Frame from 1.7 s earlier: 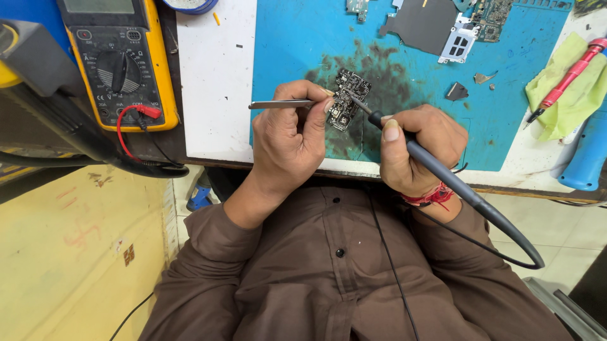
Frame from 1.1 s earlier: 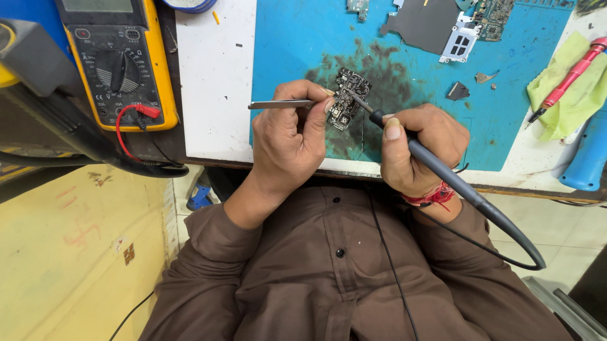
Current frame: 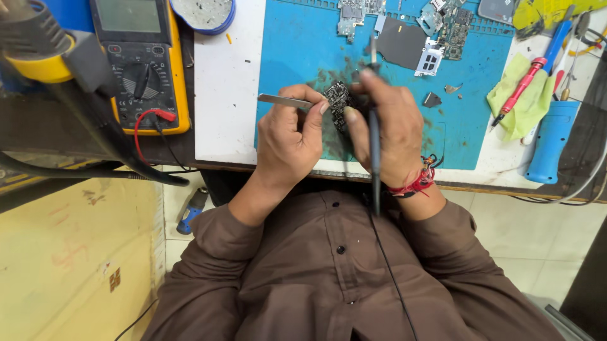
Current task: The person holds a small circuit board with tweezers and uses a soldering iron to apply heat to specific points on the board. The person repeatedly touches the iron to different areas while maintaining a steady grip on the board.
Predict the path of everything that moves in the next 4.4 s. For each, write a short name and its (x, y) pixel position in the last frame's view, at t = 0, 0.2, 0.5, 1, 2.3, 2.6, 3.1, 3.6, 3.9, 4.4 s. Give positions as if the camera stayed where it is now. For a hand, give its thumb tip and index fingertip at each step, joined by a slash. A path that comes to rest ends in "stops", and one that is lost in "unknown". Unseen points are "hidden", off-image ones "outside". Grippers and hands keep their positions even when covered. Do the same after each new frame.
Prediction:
soldering iron: (375, 128) (397, 126) (416, 159) (415, 164) stops
metal tweezers: (295, 103) (280, 98) (283, 88) (294, 97) stops
left hand: (323, 102)/(317, 98) (315, 100)/(308, 95) (318, 92)/(311, 86) (325, 98)/(320, 94) stops
right hand: (357, 113)/(372, 76) (376, 110)/(398, 86) (384, 129)/(389, 126) (377, 136)/(382, 138) stops

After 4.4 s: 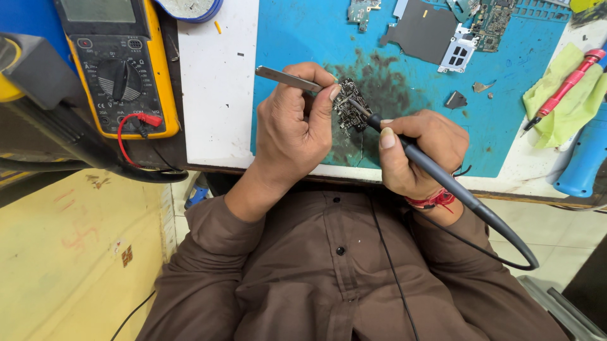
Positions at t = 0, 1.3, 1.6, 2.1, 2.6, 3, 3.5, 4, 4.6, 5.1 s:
soldering iron: (428, 165) (430, 166) (428, 166) (429, 166) (432, 170) (378, 130) (436, 165) (427, 166) stops
right hand: (387, 128)/(394, 129) (388, 128)/(395, 132) (388, 128)/(394, 132) (389, 129)/(395, 133) (391, 125)/(396, 123) (350, 124)/(365, 84) (394, 122)/(399, 112) (384, 127)/(384, 126) stops

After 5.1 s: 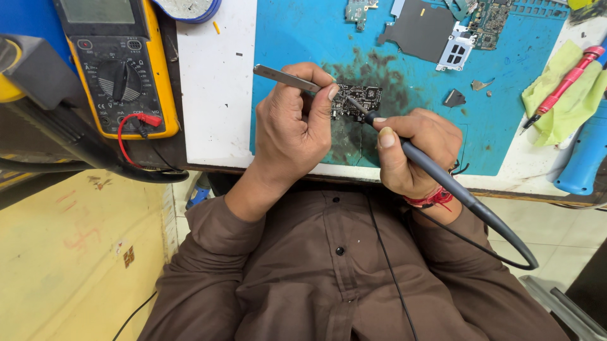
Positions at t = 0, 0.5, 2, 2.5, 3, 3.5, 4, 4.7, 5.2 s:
right hand: (384, 126)/(384, 126) (385, 125)/(385, 125) (387, 118)/(396, 107) (380, 121)/(387, 124) stops

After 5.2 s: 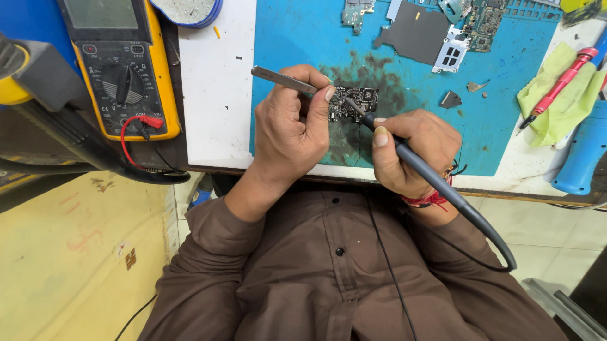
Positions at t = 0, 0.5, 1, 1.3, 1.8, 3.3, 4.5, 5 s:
soldering iron: (421, 168) (420, 168) (420, 167) (420, 168) (422, 169) (421, 170) (424, 166) (389, 144)
right hand: (380, 125)/(385, 128) (380, 125)/(386, 127) (380, 126)/(385, 128) (379, 127)/(385, 130) (381, 126)/(386, 130) (382, 128)/(387, 132) (388, 124)/(390, 113) (362, 130)/(392, 97)

